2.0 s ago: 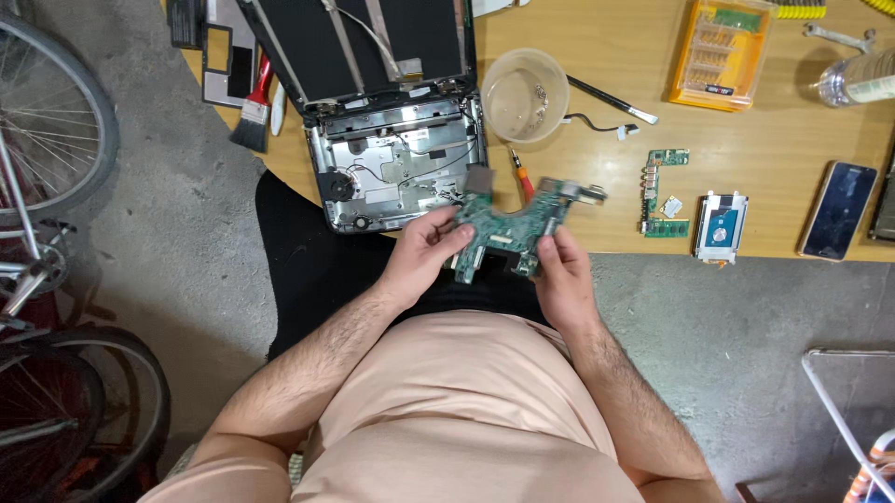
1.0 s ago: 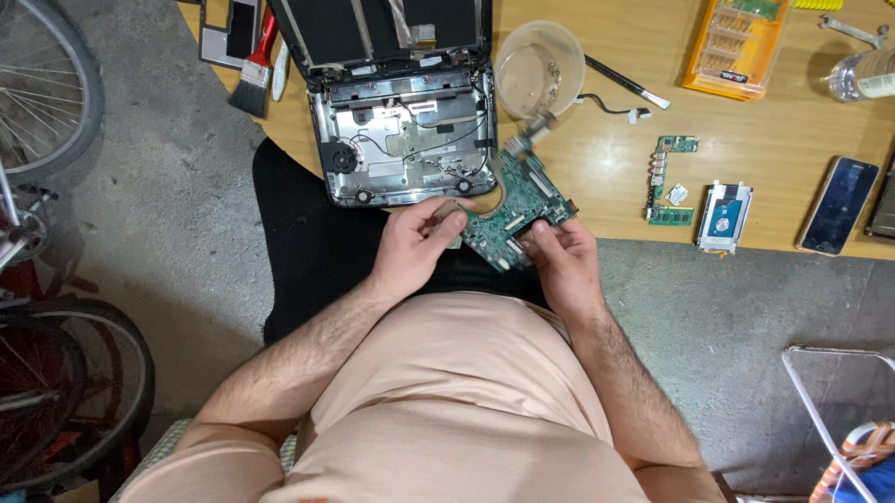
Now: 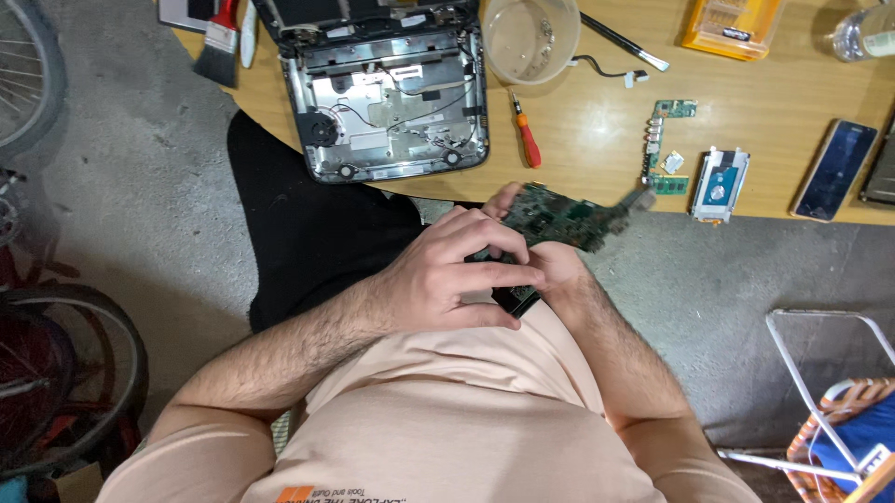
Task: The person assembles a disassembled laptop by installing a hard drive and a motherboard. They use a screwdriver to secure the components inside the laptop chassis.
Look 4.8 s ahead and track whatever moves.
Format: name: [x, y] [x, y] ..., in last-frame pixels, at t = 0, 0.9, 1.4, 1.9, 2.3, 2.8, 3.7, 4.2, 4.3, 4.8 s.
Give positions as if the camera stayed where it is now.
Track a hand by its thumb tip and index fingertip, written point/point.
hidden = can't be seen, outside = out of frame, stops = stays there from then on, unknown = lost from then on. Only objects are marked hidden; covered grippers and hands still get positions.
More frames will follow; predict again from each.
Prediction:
green laptop motherboard: [554, 224] [473, 165] [500, 139] [485, 134] [490, 136] [496, 134] [463, 139] [479, 134] [480, 136] [455, 137]
thin black laptop wire: [413, 119] [413, 119] [413, 119] [403, 127] [406, 125] [408, 127] [410, 129] [389, 95] [382, 84] [387, 117]
left hand: [525, 325]/[547, 275] [410, 208]/[417, 180] [362, 162]/[357, 142] [345, 105]/[342, 102] [371, 127]/[366, 115] [377, 129]/[374, 118] [385, 148]/[380, 147] [357, 83]/[361, 69] [344, 73]/[342, 40] [324, 117]/[328, 110]
right hand: [524, 228]/[516, 207] [498, 171]/[505, 144] [525, 150]/[533, 142] [506, 140]/[515, 134] [511, 141]/[522, 137] [516, 141]/[526, 138] [484, 145]/[490, 127] [495, 141]/[503, 127] [499, 144]/[507, 129] [477, 140]/[483, 125]

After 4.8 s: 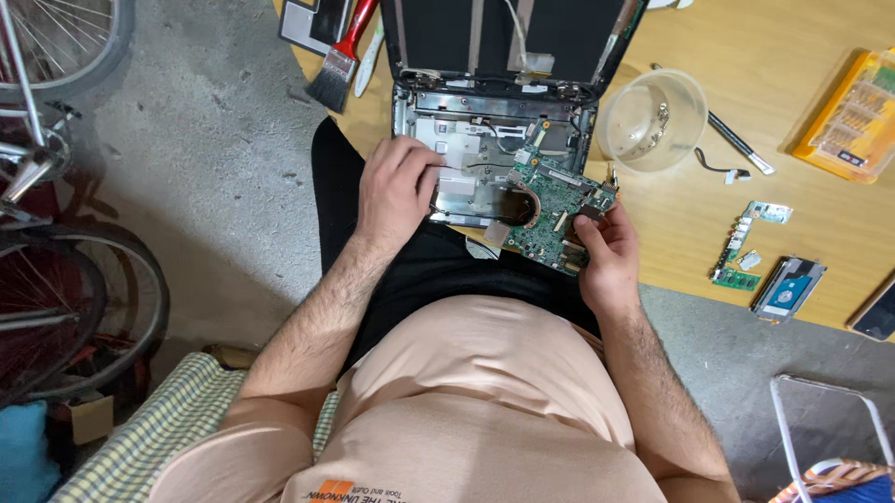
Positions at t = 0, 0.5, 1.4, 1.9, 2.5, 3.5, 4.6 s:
green laptop motherboard: [552, 207] [476, 188] [464, 157] [454, 152] [451, 158] [441, 161] [458, 168]
thin black laptop wire: [482, 165] hidden hidden hidden hidden hidden [498, 141]
left hand: [431, 167]/[439, 163] [406, 175]/[399, 174] [403, 174]/[395, 172] [402, 175]/[395, 172] [402, 176]/[394, 174] [389, 172]/[384, 160] [459, 210]/[477, 116]
right hand: [575, 217]/[584, 203] [497, 186]/[499, 176] [494, 145]/[490, 131] [483, 142]/[480, 132] [469, 154]/[474, 141] [465, 160]/[471, 145] [501, 153]/[508, 165]

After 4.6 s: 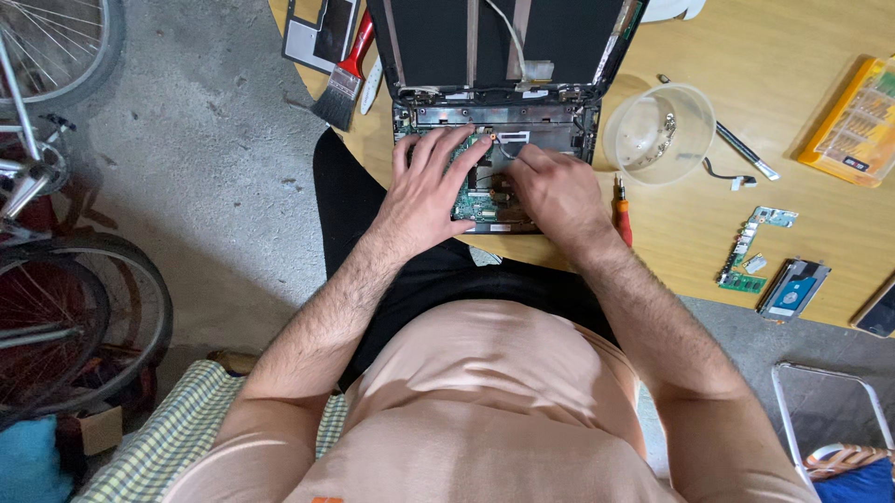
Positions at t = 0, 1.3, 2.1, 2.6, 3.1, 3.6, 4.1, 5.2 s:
green laptop motherboard: [468, 184] [466, 179] [466, 178] [461, 176] [462, 174] [450, 169] stops
thin black laptop wire: [506, 154] [511, 163] [520, 170] [516, 168] [516, 168] hidden hidden hidden
left hand: [469, 224]/[488, 135] [469, 223]/[484, 155] [471, 220]/[480, 154] [462, 218]/[477, 149] [461, 217]/[468, 147] [421, 189]/[394, 145] [412, 178]/[390, 137] [422, 184]/[433, 141]
right hand: [510, 167]/[518, 179] [517, 155]/[519, 156] [525, 170]/[526, 167] [519, 174]/[520, 168] [517, 172]/[522, 168] [516, 187]/[500, 171] [497, 182]/[488, 167] [480, 196]/[472, 158]

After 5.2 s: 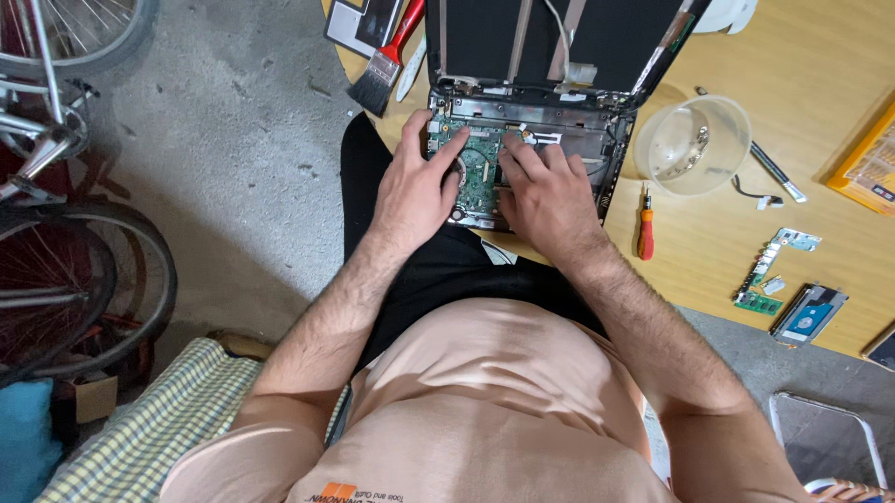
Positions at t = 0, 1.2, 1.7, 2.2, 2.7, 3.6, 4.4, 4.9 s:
orange-red screwdriver: [646, 225] [646, 225] [646, 225] [646, 225] [646, 225] [694, 286] [728, 214] [745, 222]
clear plastic tub of screws: [692, 144] [692, 144] [692, 144] [692, 144] [692, 144] [700, 142] [693, 184] [706, 187]
left hand: [452, 174]/[468, 132] [437, 210]/[423, 150] [439, 203]/[426, 148] [444, 206]/[425, 147] [459, 208]/[438, 156] [659, 202]/[686, 186] [652, 217]/[659, 216] [649, 229]/[661, 215]
right hand: [508, 192]/[504, 152] [531, 199]/[533, 192] [531, 199]/[534, 191] [531, 204]/[532, 192] [551, 222]/[553, 210] [698, 284]/[711, 274] [721, 211]/[741, 204] [782, 227]/[780, 221]

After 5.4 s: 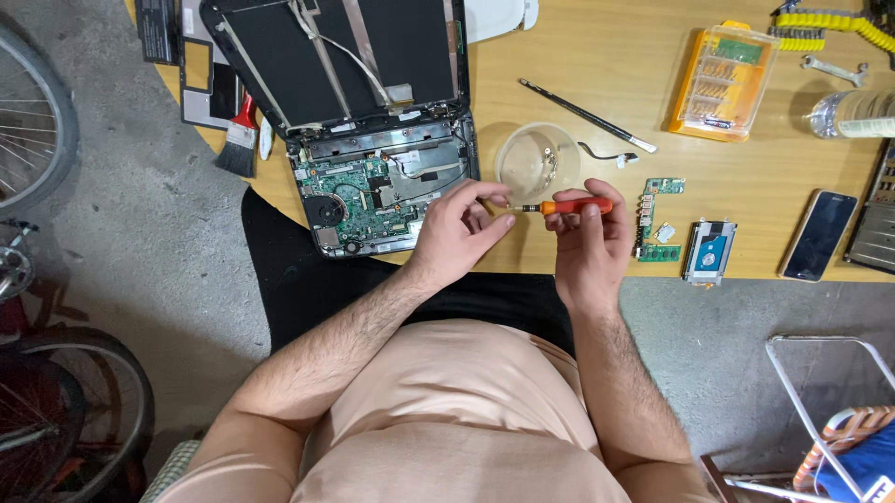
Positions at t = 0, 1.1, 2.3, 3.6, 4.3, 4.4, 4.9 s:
orange-red screwdriver: [564, 207] [585, 215] [579, 186] [589, 181] [572, 192] stops
left hand: [508, 219]/[506, 192] [499, 204]/[504, 199] [505, 187]/[509, 180] [520, 195]/[516, 179] [535, 186]/[545, 171] [533, 185]/[543, 177] [531, 186]/[534, 182]
right hand: [591, 203]/[592, 184] [617, 206]/[616, 190] [581, 178]/[586, 170] [603, 169]/[607, 163] [609, 179]/[600, 170] stops

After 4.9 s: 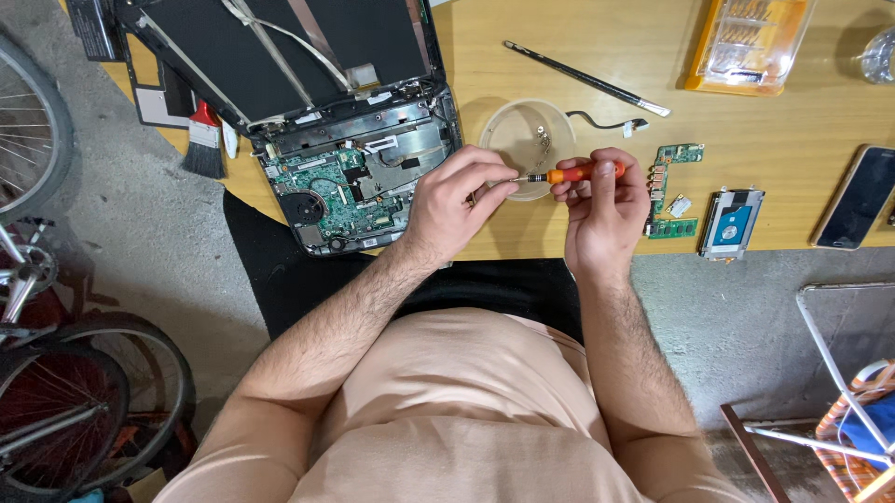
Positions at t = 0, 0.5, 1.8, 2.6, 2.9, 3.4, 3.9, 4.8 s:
orange-red screwdriver: [571, 175] [573, 175] [413, 215] [420, 212] [419, 212] [414, 215] [396, 225] [398, 221]
left hand: [514, 180]/[517, 175] [510, 190]/[510, 172] [377, 275]/[358, 244] [396, 280]/[380, 235] [394, 281]/[379, 239] [344, 253]/[312, 230] [321, 259]/[273, 228] [315, 259]/[270, 214]
right hand: [607, 162]/[598, 151] [611, 166]/[602, 155] [393, 218]/[410, 204] [399, 214]/[415, 202] [398, 215]/[415, 202] [394, 219]/[413, 207] [392, 239]/[412, 237] [403, 224]/[390, 218]

